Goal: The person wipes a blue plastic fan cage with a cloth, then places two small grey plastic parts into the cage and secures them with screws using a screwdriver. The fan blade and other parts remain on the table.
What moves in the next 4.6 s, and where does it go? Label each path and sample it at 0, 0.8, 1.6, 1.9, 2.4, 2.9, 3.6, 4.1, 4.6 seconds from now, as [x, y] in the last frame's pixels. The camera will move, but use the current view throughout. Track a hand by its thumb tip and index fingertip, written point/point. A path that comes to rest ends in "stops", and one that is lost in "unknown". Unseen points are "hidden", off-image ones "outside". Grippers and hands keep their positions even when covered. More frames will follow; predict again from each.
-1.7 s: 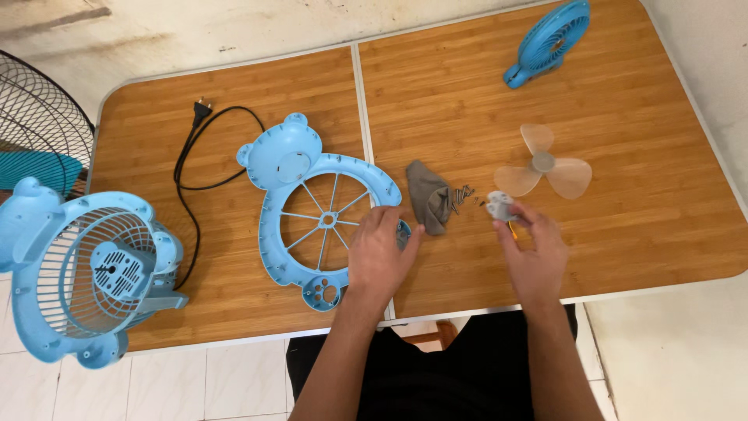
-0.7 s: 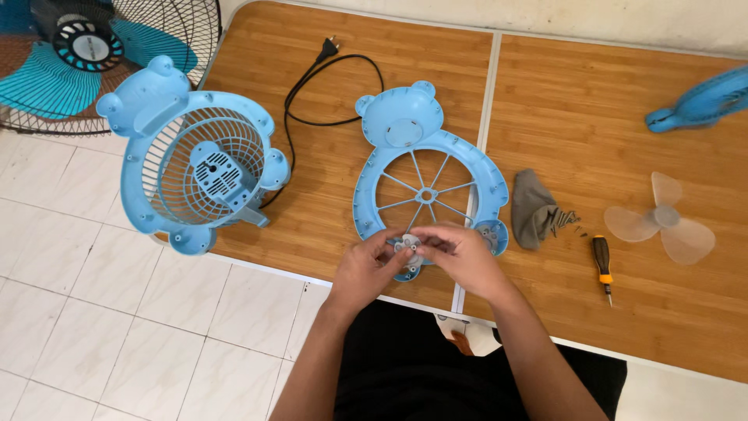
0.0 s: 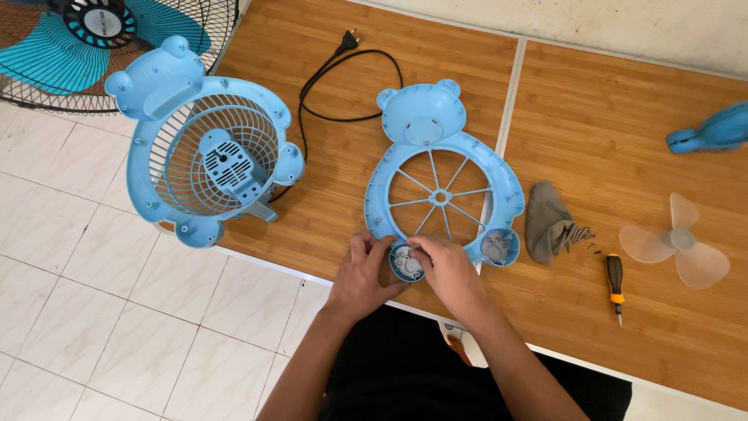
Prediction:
small grey plastic paw insert: [406, 263] [404, 243] [403, 247] [404, 248] [407, 246] [407, 249] [407, 250] [407, 242] [407, 242]
left hand: [402, 289]/[391, 237] [409, 264]/[400, 222] [412, 265]/[398, 224] [413, 266]/[398, 229] [414, 267]/[399, 232] [413, 268]/[398, 231] [414, 269]/[399, 234] [445, 285]/[434, 259] [588, 297]/[594, 266]
right hand: [411, 252]/[409, 240] [409, 244]/[407, 235] [417, 246]/[413, 241] [421, 242]/[416, 237] [417, 245]/[420, 227] [413, 252]/[425, 216] [413, 253]/[423, 222] [547, 271]/[558, 269] [633, 275]/[647, 269]

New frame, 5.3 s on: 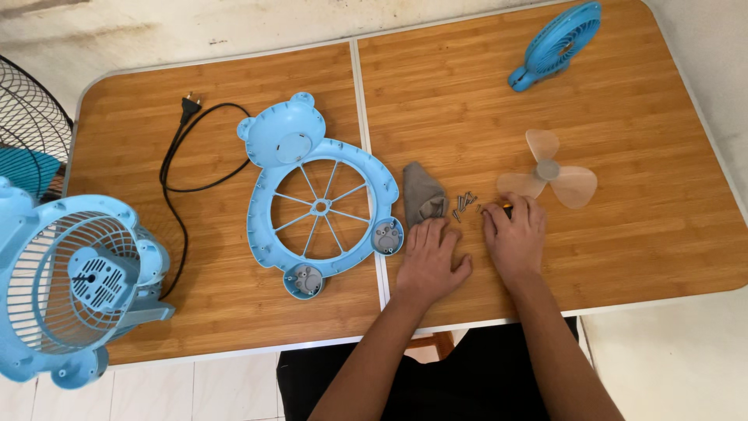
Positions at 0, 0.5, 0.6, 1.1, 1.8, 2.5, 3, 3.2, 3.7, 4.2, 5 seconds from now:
black and yellow screwdriver: [507, 213] [507, 213] [507, 213] [507, 213] [507, 213] [507, 213] [498, 230] [499, 229] [424, 217] [400, 216] [396, 220]
small metal screw: [480, 207] [480, 211] [480, 212] [423, 262] [381, 233] [387, 229] hidden hidden hidden hidden hidden
left hand: [468, 259]/[456, 234] [468, 256]/[456, 235] [467, 256]/[456, 232] [374, 273]/[363, 253] [378, 270]/[357, 234] [388, 260]/[363, 216] [386, 258]/[368, 227] [393, 265]/[374, 234] [367, 243]/[359, 225] [368, 248]/[372, 233] [365, 245]/[369, 237]
right hand: [486, 215]/[488, 208] [486, 214]/[487, 208] [486, 217]/[487, 212] [428, 264]/[430, 260] [392, 241]/[384, 232] [395, 236]/[388, 220] [483, 231]/[508, 211] [490, 237]/[505, 217] [418, 223]/[422, 209] [395, 219]/[406, 201] [390, 225]/[401, 205]

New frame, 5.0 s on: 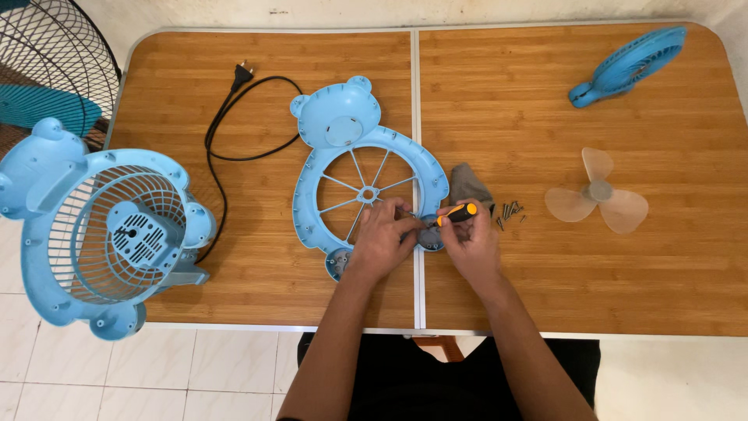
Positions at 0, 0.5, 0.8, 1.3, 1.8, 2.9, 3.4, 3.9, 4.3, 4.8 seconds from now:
black and yellow screwdriver: [451, 216] [450, 215] [452, 215] [455, 216] [455, 215] [455, 214] [450, 212] [445, 215] [436, 211] [431, 220]
right hand: [444, 221]/[459, 202] [442, 222]/[458, 201] [445, 221]/[460, 200] [446, 223]/[461, 203] [445, 221]/[461, 201] [448, 219]/[461, 203] [441, 219]/[459, 195] [430, 219]/[438, 188] [431, 222]/[429, 196] [435, 225]/[431, 195]

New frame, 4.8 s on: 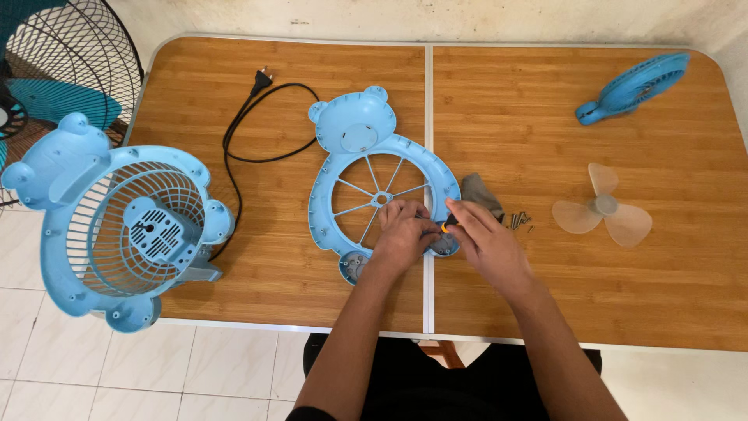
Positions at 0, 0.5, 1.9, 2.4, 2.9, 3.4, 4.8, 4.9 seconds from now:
right hand: [449, 230]/[447, 200] [441, 229]/[436, 199] [446, 226]/[447, 185] [445, 230]/[445, 196] [448, 228]/[442, 196] [449, 228]/[444, 201] [445, 227]/[442, 193] [443, 227]/[438, 197]

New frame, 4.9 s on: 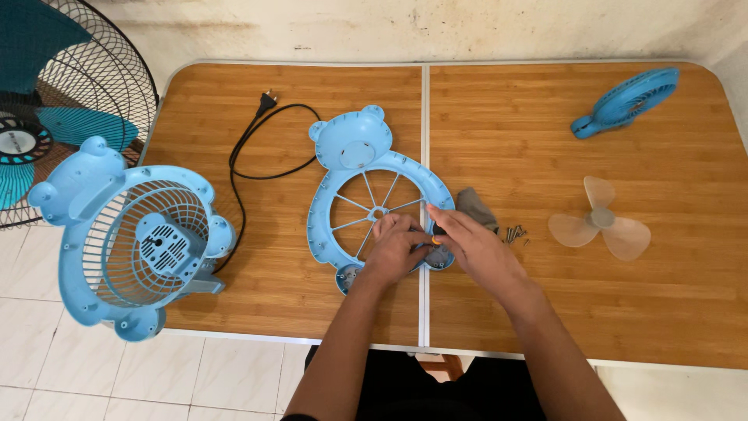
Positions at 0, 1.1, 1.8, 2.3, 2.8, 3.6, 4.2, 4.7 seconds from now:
right hand: [435, 242]/[429, 213] [433, 244]/[429, 219] [428, 249]/[425, 228] [429, 245]/[424, 220] [436, 244]/[434, 208] [431, 244]/[430, 214] [439, 243]/[426, 210] [428, 237]/[442, 219]

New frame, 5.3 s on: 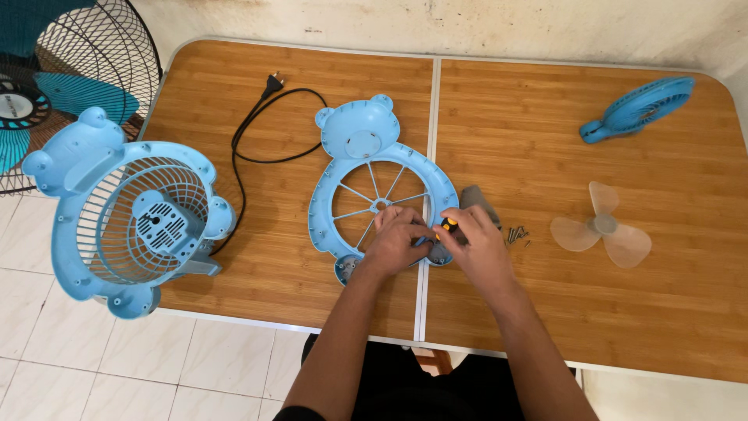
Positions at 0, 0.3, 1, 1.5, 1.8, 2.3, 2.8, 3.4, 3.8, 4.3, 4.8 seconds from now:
black and yellow screwdriver: [448, 226] [453, 228] [441, 233] [448, 225] [441, 224] [441, 222] [441, 231] [449, 228] [447, 226] [499, 244] [554, 281]
left hand: [428, 250]/[432, 239] [427, 250]/[433, 238] [428, 250]/[433, 239] [430, 250]/[433, 240] [431, 251]/[433, 240] [431, 251]/[434, 238] [432, 251]/[434, 239] [431, 251]/[434, 240] [431, 251]/[435, 241] [431, 252]/[438, 243] [468, 244]/[472, 224]
right hand: [433, 230]/[441, 211] [430, 226]/[456, 221] [439, 237]/[429, 200] [435, 225]/[448, 205] [441, 229]/[438, 188] [431, 232]/[439, 210] [442, 236]/[431, 209] [440, 232]/[445, 189] [434, 230]/[441, 213] [506, 231]/[516, 224] [555, 257]/[570, 262]

